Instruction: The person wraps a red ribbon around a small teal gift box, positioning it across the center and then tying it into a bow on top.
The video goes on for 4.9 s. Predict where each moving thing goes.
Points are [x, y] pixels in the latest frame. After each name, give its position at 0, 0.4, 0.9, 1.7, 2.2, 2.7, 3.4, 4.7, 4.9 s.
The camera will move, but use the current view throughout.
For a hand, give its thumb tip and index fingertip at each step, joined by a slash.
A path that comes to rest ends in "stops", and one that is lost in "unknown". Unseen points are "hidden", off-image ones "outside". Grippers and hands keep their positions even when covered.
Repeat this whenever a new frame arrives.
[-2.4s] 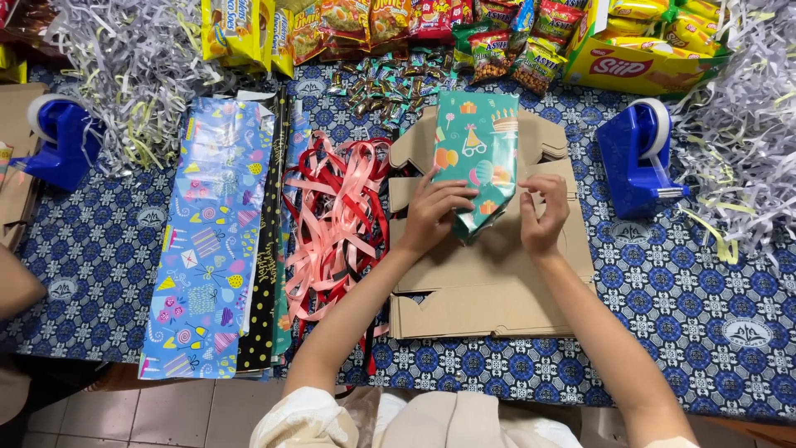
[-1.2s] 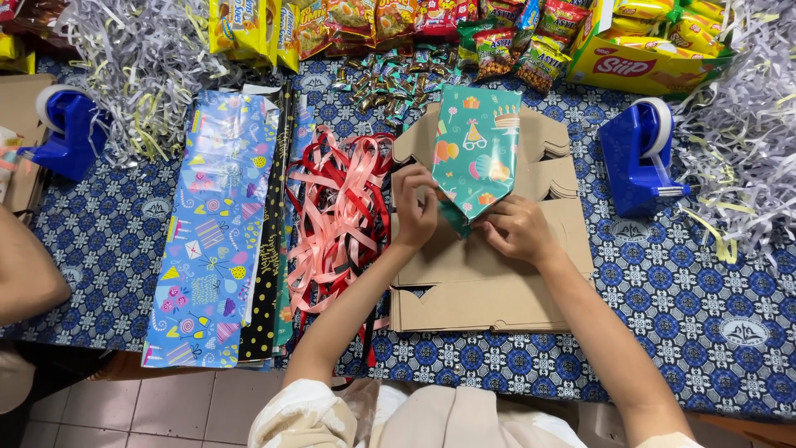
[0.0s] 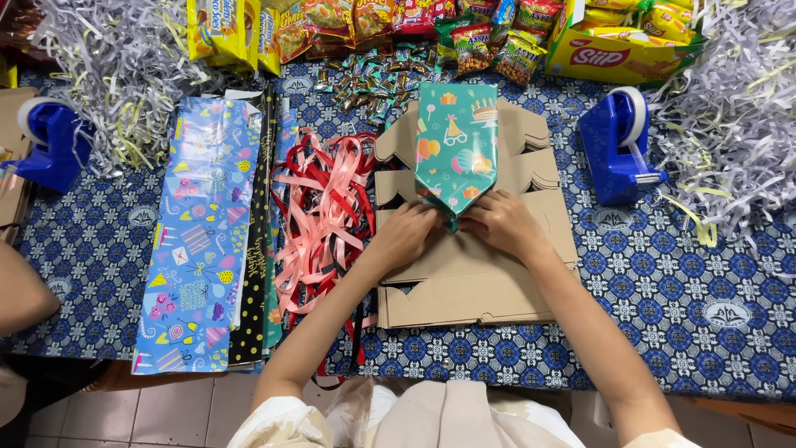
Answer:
teal wrapped gift box: [456, 147] [456, 147] [458, 147] [471, 154] [474, 159] [467, 163] [465, 167] stops
left hand: [430, 229]/[434, 222] [447, 221]/[439, 220] [451, 222]/[448, 212] [464, 208]/[441, 169] [470, 226]/[447, 172] [465, 217]/[442, 183] [462, 219]/[446, 188] [458, 211]/[450, 188] [459, 211]/[448, 188]
right hand: [454, 224]/[460, 216] [454, 229]/[462, 217] [464, 213]/[470, 212] [494, 212]/[504, 206] [504, 205]/[504, 207] [488, 209]/[495, 214] [471, 203]/[492, 181] [468, 211]/[461, 209] [471, 209]/[458, 211]

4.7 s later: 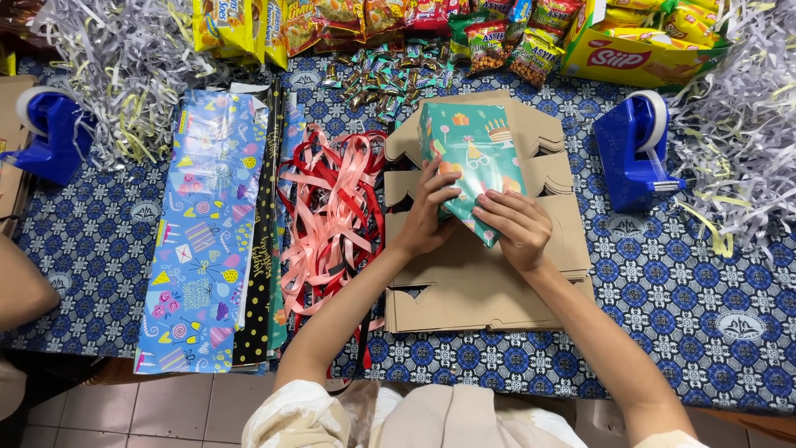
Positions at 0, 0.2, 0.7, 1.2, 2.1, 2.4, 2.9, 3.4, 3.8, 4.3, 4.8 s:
left hand: [468, 212]/[461, 189] [469, 212]/[460, 189] [456, 199]/[439, 177] [456, 198]/[433, 176] [455, 207]/[471, 195] [456, 210]/[474, 204] [445, 210]/[467, 200] [446, 212]/[468, 203] [456, 212]/[473, 206] [463, 218]/[481, 213] [454, 212]/[477, 205]
right hand: [481, 213]/[473, 212] [483, 212]/[470, 213] [461, 226]/[453, 216] [457, 224]/[449, 207] [495, 218]/[470, 206] [495, 220]/[470, 209] [486, 237]/[535, 192] [483, 230]/[533, 162] [488, 214]/[526, 170] [499, 214]/[534, 178] [481, 222]/[535, 167]

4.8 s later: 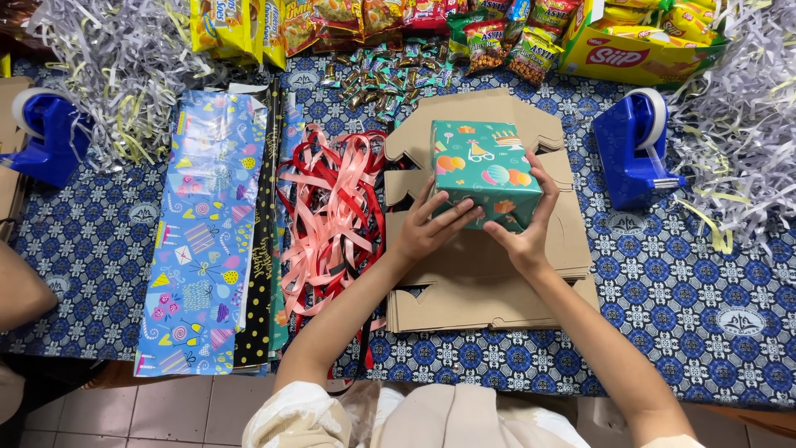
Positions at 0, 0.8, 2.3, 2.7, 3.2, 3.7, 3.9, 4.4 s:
left hand: [458, 214]/[481, 206] [472, 216]/[447, 156] [465, 226]/[486, 224] [456, 223]/[480, 216] [455, 235]/[481, 219] [463, 227]/[487, 219] [462, 225]/[485, 216] [470, 217]/[481, 215]
right hand: [485, 224]/[539, 168] [487, 211]/[541, 171] [480, 217]/[526, 173] [488, 225]/[523, 172] [506, 210]/[531, 169] [511, 204]/[535, 161] [512, 204]/[537, 160] [684, 152]/[673, 136]

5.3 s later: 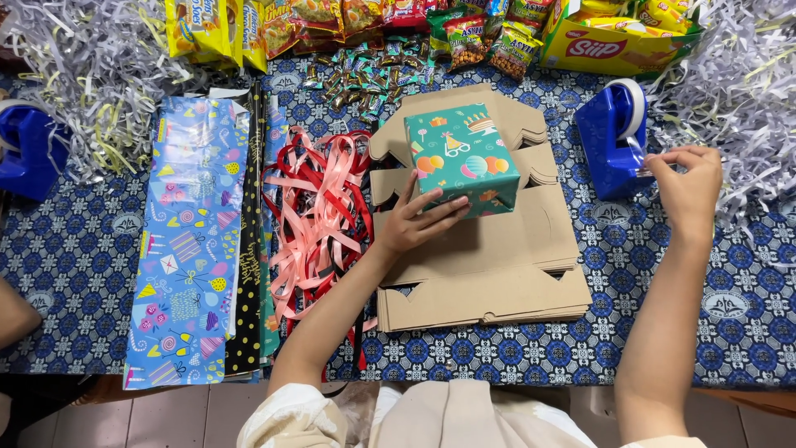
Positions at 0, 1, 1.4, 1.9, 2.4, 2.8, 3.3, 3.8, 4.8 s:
piece of clear tape: [638, 153] [647, 162] [645, 171] [644, 189] [598, 217] [491, 233] [482, 220] [481, 213] [480, 211]
right hand: [648, 157]/[655, 159] [655, 169]/[653, 175] [653, 178]/[648, 186] [642, 197]/[637, 202] [604, 224]/[600, 219] [491, 242]/[492, 232] [471, 222]/[513, 212] [473, 213]/[510, 216] [475, 213]/[510, 216]

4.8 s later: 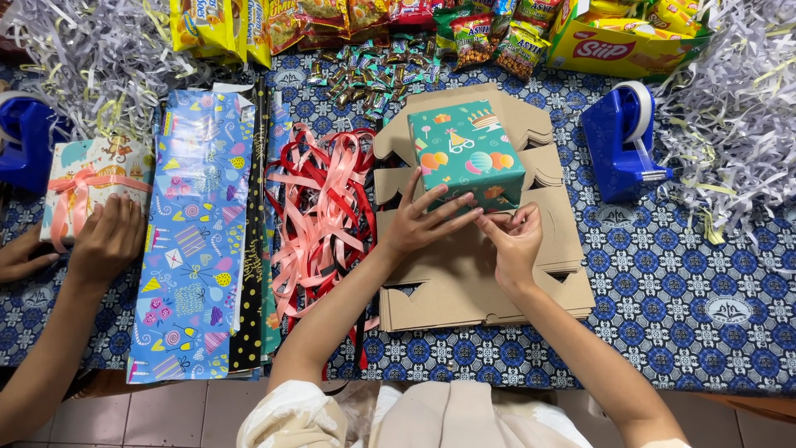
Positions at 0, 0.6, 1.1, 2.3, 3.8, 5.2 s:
teal wrapped gift box: [466, 158] [465, 158] [468, 158] [468, 157] [483, 157] [471, 148]
left hand: [457, 221]/[485, 213] [458, 214]/[483, 206] [461, 215]/[487, 210] [458, 215]/[483, 208] [462, 215]/[467, 182] [421, 174]/[425, 147]
right hand: [480, 217]/[516, 221] [480, 217]/[513, 221] [476, 216]/[506, 226] [481, 215]/[500, 227] [469, 219]/[522, 177] [490, 212]/[496, 177]

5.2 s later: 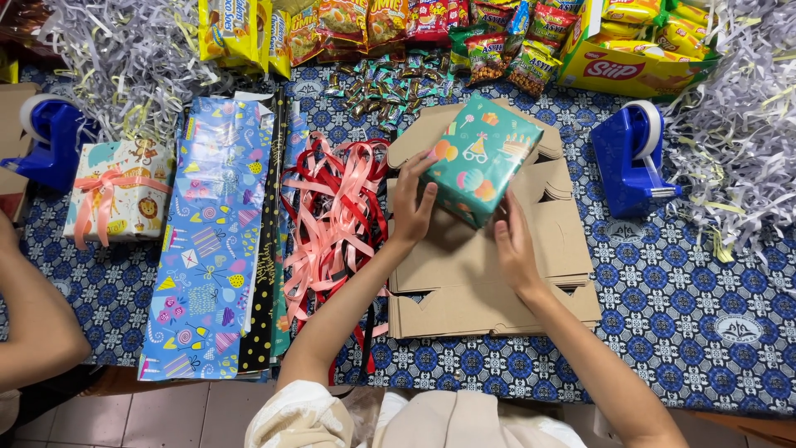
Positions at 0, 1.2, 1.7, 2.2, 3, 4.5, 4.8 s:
teal wrapped gift box: [481, 158] [488, 149] [474, 123] [471, 121] [474, 124] [464, 130] [464, 130]
red ribbon: hidden hidden hidden hidden [380, 228] [376, 250] [398, 247]
left hand: [432, 182]/[436, 156] [441, 179]/[439, 158] [444, 185]/[439, 150] [440, 181]/[445, 157] [360, 221]/[369, 211] [360, 209]/[359, 204] [329, 207]/[338, 196]
right hand: [499, 220]/[505, 187] [519, 207]/[529, 170] [485, 177]/[482, 144] [483, 162]/[474, 140] [491, 159]/[482, 138] [381, 331]/[365, 320] [454, 307]/[434, 321]

